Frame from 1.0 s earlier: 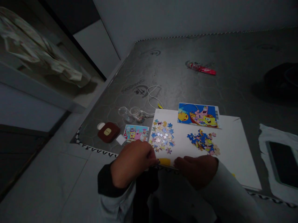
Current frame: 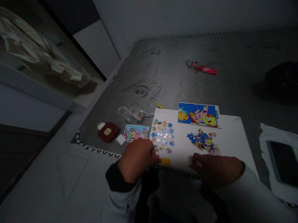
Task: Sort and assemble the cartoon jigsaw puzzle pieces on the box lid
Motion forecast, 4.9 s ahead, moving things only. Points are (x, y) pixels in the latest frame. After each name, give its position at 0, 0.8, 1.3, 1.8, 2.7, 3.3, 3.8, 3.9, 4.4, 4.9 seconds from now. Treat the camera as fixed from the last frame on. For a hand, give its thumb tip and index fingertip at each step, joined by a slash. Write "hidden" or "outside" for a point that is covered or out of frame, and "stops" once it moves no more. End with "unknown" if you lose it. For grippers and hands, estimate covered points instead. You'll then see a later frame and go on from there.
pink and purple puzzle piece: hidden (206, 160) (198, 159) (177, 156) (173, 156) (173, 156) (173, 156) (173, 156) (173, 156) hidden
blue puzzle piece: (190, 136) (190, 136) (190, 136) (190, 136) (190, 136) (191, 136) (181, 134) (179, 127) stops
left hand: (158, 159)/(152, 159) (156, 159)/(149, 160) (152, 153)/(143, 157) (152, 153)/(144, 155) (153, 151)/(146, 156) (156, 151)/(148, 156) (154, 150)/(147, 155) (154, 150)/(147, 154) (166, 151)/(161, 152) (183, 151)/(189, 136)
right hand: (194, 161)/(194, 163) (209, 162)/(212, 161) (200, 158)/(202, 159) (181, 165)/(178, 160) unknown

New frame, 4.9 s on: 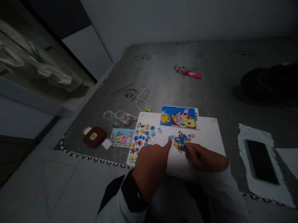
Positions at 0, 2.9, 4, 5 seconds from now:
blue puzzle piece: (171, 138) (161, 136) stops
pink and blue puzzle piece: hidden (177, 142) (160, 144) hidden
left hand: (162, 153)/(170, 139) (174, 147)/(174, 147) (161, 149)/(155, 153) (174, 146)/(173, 149)
right hand: (187, 148)/(183, 143) (184, 148)/(180, 144) (184, 148)/(181, 143) (183, 157)/(177, 149)

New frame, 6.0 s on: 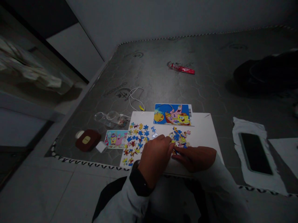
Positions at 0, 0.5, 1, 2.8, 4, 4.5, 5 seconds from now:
yellow patterned puzzle piece: (173, 142) (170, 144) (168, 146) (153, 155) stops
dark blue patterned puzzle piece: (175, 151) hidden hidden (173, 157) (152, 165) stops
left hand: (172, 144)/(170, 145) (167, 144)/(166, 147) (169, 146)/(167, 145) (150, 147)/(145, 147) (148, 147)/(144, 146) (150, 148)/(145, 147) (151, 147)/(146, 147)

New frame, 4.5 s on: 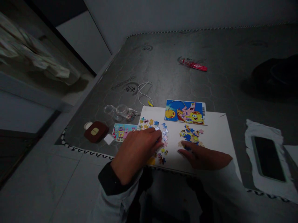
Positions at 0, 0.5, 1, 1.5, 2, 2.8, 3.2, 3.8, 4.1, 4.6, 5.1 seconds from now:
yellow and blue puzzle piece: hidden (186, 148) (185, 152) (182, 156) (174, 135) (172, 126) stops
blue patterned puzzle piece: hidden hidden hidden hidden hidden hidden (182, 134) (181, 141) (174, 134) (170, 131) (171, 132)
left hand: (162, 144)/(157, 143) (163, 144)/(157, 143) (159, 144)/(155, 143) (154, 144)/(152, 143) (152, 145)/(149, 145) (147, 143)/(146, 143) (150, 143)/(148, 143) (160, 143)/(158, 143) stops
right hand: (183, 152)/(178, 145) (185, 149)/(187, 148) (189, 153)/(190, 152) (187, 156)/(187, 154) (176, 134)/(184, 135) (175, 128)/(181, 127) (185, 131)/(190, 130) (184, 142)/(189, 142) (178, 135)/(178, 133) (176, 136)/(174, 131) (183, 135)/(187, 131)

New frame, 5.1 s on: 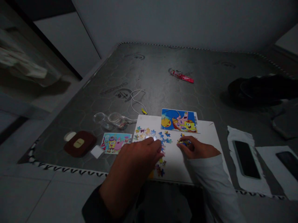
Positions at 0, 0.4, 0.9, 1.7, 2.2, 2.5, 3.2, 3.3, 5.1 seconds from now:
yellow puzzle piece: (179, 142) (170, 150) stops
blue puzzle piece: hidden hidden hidden (183, 145) (183, 146) (183, 145) (171, 159) (170, 157) (170, 157)
multicolored puzzle piece: hidden hidden hidden hidden hidden hidden hidden (178, 151) (170, 167)
left hand: (159, 154)/(156, 152) (159, 154)/(156, 153) (158, 154)/(155, 154) (162, 160)/(171, 152) (158, 158)/(168, 144) (155, 156)/(161, 150) (152, 156)/(159, 154) (151, 156)/(158, 154) (163, 154)/(159, 150)
right hand: (179, 143)/(182, 139) (171, 146)/(171, 145) (173, 144)/(178, 145) (183, 146)/(187, 144) (183, 144)/(187, 146) (183, 143)/(187, 146) (172, 152)/(175, 154) (176, 147)/(181, 148) (170, 173)/(176, 165)

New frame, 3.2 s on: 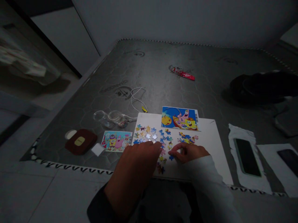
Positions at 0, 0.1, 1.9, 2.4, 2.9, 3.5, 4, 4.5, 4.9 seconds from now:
multicolored puzzle piece: hidden (178, 149) (171, 165) stops
blue puzzle piece: hidden hidden (183, 141) (184, 142) (185, 143) (175, 132) stops
left hand: (152, 154)/(159, 152) (152, 154)/(159, 151) (163, 152)/(159, 148) stops
right hand: (172, 150)/(176, 152) (176, 145)/(181, 146) (171, 170)/(176, 163) (185, 145)/(187, 141) (186, 144)/(188, 142) (176, 131)/(178, 132) (183, 139)/(185, 140) (189, 135)/(191, 137) (187, 138)/(192, 137)

